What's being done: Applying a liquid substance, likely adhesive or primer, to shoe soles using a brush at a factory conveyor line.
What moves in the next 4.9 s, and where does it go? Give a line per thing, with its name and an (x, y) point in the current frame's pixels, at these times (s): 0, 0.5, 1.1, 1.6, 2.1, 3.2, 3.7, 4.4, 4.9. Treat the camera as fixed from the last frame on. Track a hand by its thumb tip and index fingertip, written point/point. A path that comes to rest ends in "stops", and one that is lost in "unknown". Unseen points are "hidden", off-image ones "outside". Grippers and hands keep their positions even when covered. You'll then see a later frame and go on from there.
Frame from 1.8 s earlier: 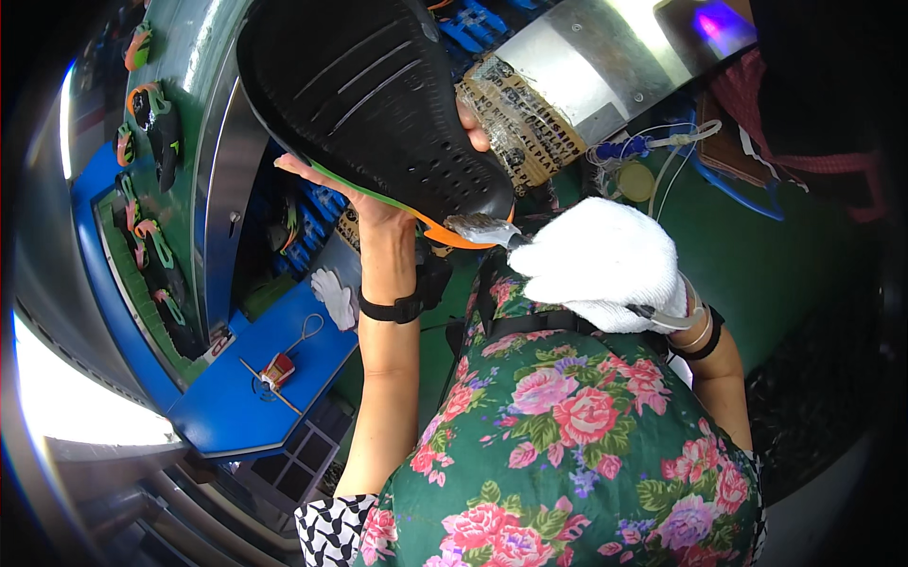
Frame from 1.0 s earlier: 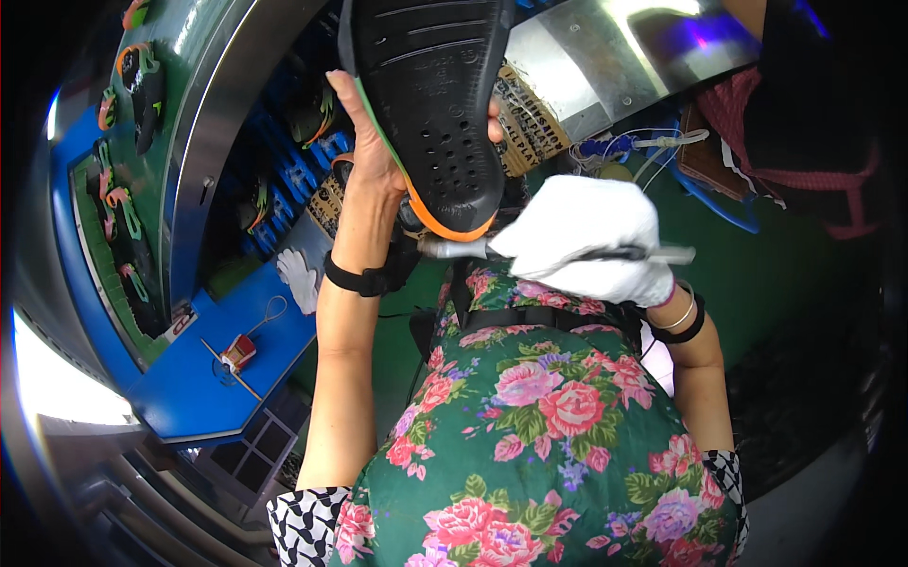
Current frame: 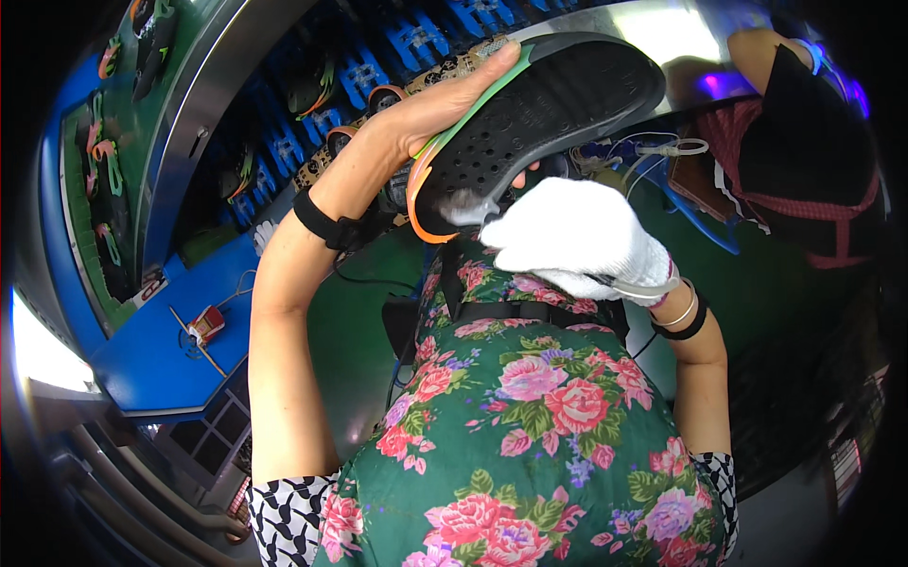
glue brush with feed tube: (494, 218) (503, 216) (559, 130) (588, 113) (617, 98) (627, 86) (625, 82) (570, 98) (525, 120)
black shoe sole with orange and green trim: (522, 120) (532, 148) (503, 132) (518, 138) (548, 114) (560, 91) (549, 93) (487, 128) (472, 127)
left hand: (505, 51)/(552, 116) (544, 82)/(550, 129) (456, 63)/(543, 122) (457, 71)/(560, 134) (429, 131)/(464, 105) (485, 214)/(483, 191) outside (491, 116)/(529, 130) (470, 124)/(490, 117)
right hand: (531, 265)/(512, 259) (550, 267)/(524, 261) (580, 145)/(570, 121) (615, 114)/(604, 74) (640, 112)/(635, 81) (665, 92)/(646, 58) (655, 98)/(646, 62) (597, 83)/(562, 49) (535, 151)/(500, 105)

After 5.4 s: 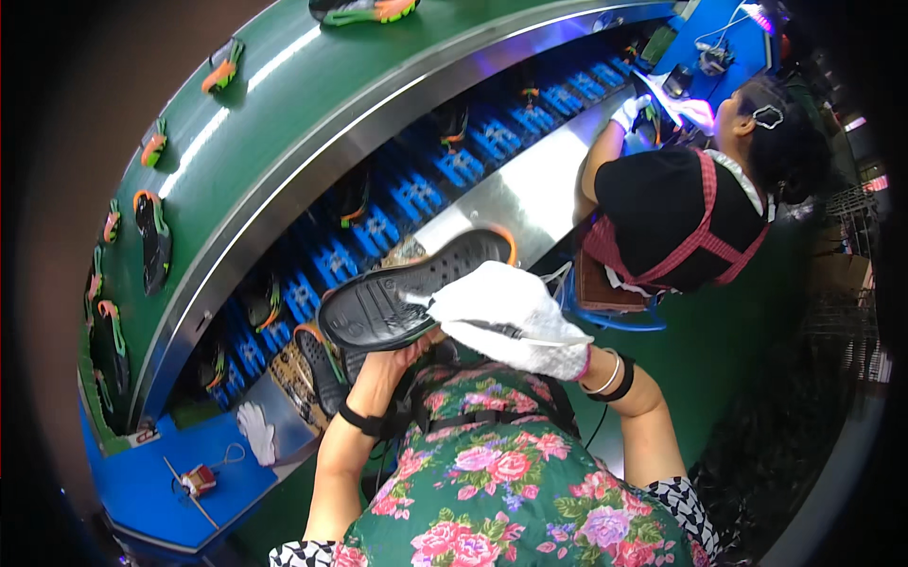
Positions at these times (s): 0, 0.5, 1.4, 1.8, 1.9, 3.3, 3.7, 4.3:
glue brush with feed tube: (437, 305) (454, 296) (416, 281) (420, 269) (410, 276) (401, 336) (404, 352) (403, 351)
black shoe sole with orange and green trim: (411, 291) (419, 284) (412, 288) (391, 278) (388, 268) (343, 251) (350, 253) (405, 259)
left hand: (394, 297)/(420, 283) (368, 297)/(437, 266) (391, 296)/(446, 285) (360, 283)/(431, 252) (354, 282)/(428, 247) (296, 267)/(374, 213) (299, 272)/(382, 231) (344, 266)/(388, 262)
right hand: (455, 330)/(442, 310) (473, 318)/(470, 299) (451, 321)/(431, 296) (447, 320)/(429, 298) (440, 325)/(421, 304) (433, 361)/(413, 349) (432, 378)/(413, 369) (439, 385)/(414, 376)

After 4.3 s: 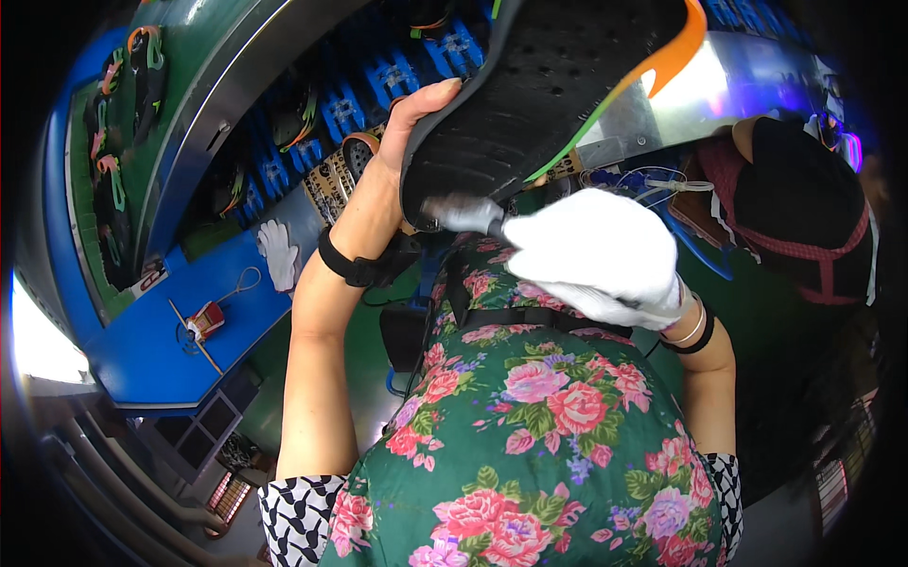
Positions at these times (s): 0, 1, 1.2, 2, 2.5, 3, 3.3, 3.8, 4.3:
glue brush with feed tube: (501, 227) (564, 102) (514, 253) (627, 171) (588, 164) (588, 168) (607, 174) (653, 192) (592, 194)
black shoe sole with orange and green trim: (532, 92) (508, 125) (489, 113) (373, 115) outside stops
black shoe sole with orange and green trim: hidden hidden hidden hidden hidden hidden hidden (438, 16) (538, 157)
left hand: (431, 76)/(498, 85) (456, 110)/(532, 114) (436, 101)/(523, 106) (308, 141)/(431, 96) outside unknown
right hand: (534, 288)/(511, 274) (574, 160)/(560, 137) (543, 272)/(536, 251) (649, 184)/(651, 163) (610, 172)/(614, 163) (612, 176)/(612, 161) (628, 186)/(630, 174) (671, 221)/(687, 194) (610, 228)/(625, 211)

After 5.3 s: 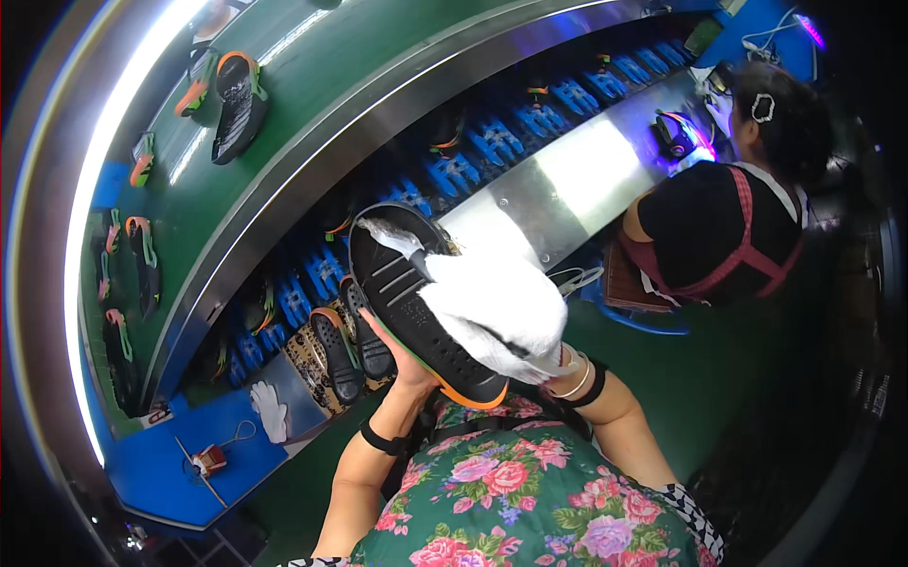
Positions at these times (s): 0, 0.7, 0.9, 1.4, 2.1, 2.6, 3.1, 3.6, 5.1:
glue brush with feed tube: (423, 261) (428, 302) (412, 334) (441, 331) (437, 349) (432, 359) (442, 345) (444, 349) (435, 348)
black shoe sole with orange and green trim: (414, 306) (413, 296) (401, 291) (402, 298) (375, 287) (362, 282) (353, 275) (348, 268) (361, 253)
left hand: (351, 312)/(407, 263) (377, 309)/(423, 290) (375, 312)/(429, 300) (363, 308)/(436, 284) (322, 309)/(417, 284) (309, 313)/(402, 276) (304, 309)/(398, 267) (311, 303)/(394, 262) (295, 283)/(404, 248)
right hand: (448, 324)/(432, 296) (461, 339)/(449, 324) (445, 369)/(426, 360) (471, 364)/(457, 351) (464, 382)/(451, 369) (459, 389)/(447, 379) (465, 372)/(456, 358) (468, 370)/(461, 356) (466, 381)/(448, 371)

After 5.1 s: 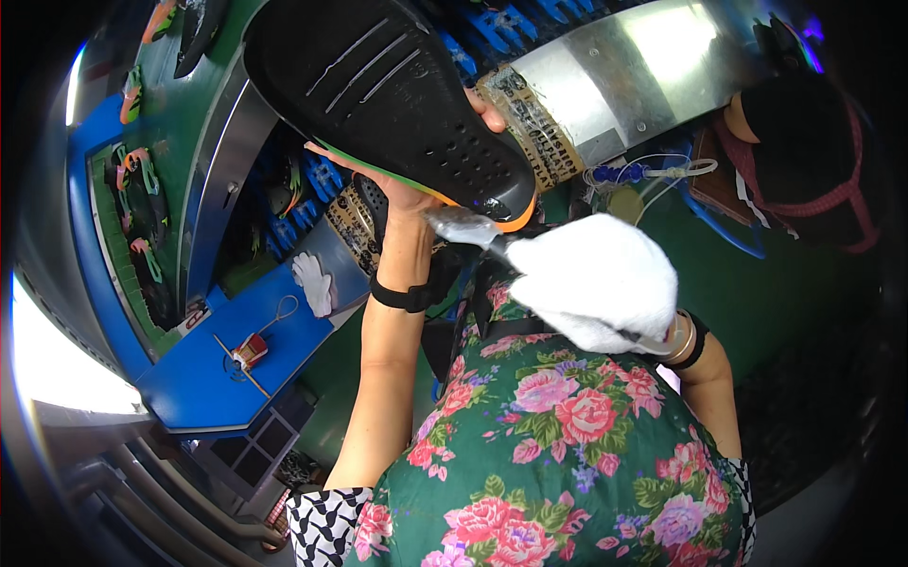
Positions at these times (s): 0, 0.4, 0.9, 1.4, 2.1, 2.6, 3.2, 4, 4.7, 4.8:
glue brush with feed tube: (502, 245) (502, 250) (528, 231) (510, 281) (517, 274) (520, 260) (540, 241) (558, 158) (628, 145) (651, 134)
black shoe sole with orange and green trim: (394, 111) (391, 111) (386, 113) (394, 123) (524, 134) (544, 146) (531, 147) (502, 138) (534, 124) (543, 115)
left hand: (305, 164)/(458, 100) (322, 154)/(466, 102) (349, 144)/(470, 114) (360, 149)/(475, 129) (392, 94)/(536, 98) (480, 85)/(549, 116) (489, 88)/(555, 140) (418, 127)/(501, 111) (486, 111)/(575, 114) (494, 99)/(598, 104)
right hand: (539, 292)/(519, 286) (533, 297)/(513, 289) (551, 269)/(541, 254) (544, 302)/(537, 288) (546, 301)/(531, 292) (551, 295)/(535, 285) (568, 249)/(564, 236) (587, 193)/(579, 170) (643, 199)/(655, 182) (665, 190)/(678, 171)

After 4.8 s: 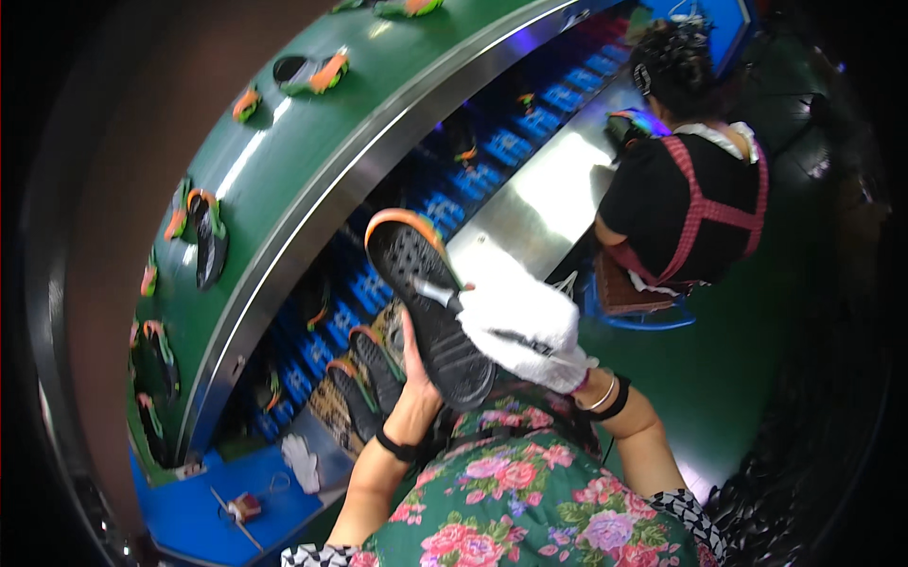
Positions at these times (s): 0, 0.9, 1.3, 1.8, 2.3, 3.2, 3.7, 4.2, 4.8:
glue brush with feed tube: (455, 302) (433, 273) (450, 248) (447, 271) (454, 289) (455, 354) (457, 338) (446, 323) (428, 339)
black shoe sole with orange and green trim: (428, 308) (423, 294) (419, 269) (404, 240) (396, 262) (388, 278) (431, 260) (449, 256) (408, 259)
left hand: (396, 306)/(463, 288) (398, 296)/(441, 274) (391, 273)/(440, 247) (387, 260)/(429, 227) (372, 272)/(418, 229) (350, 294)/(413, 251) (385, 266)/(449, 248) (395, 267)/(431, 261) (366, 264)/(417, 251)
right hand: (480, 327)/(473, 315) (455, 299)/(448, 276) (475, 279)/(465, 263) (469, 307)/(452, 292) (479, 309)/(471, 292) (475, 358)/(471, 349) (484, 348)/(472, 338) (472, 347)/(452, 337) (446, 340)/(442, 331)

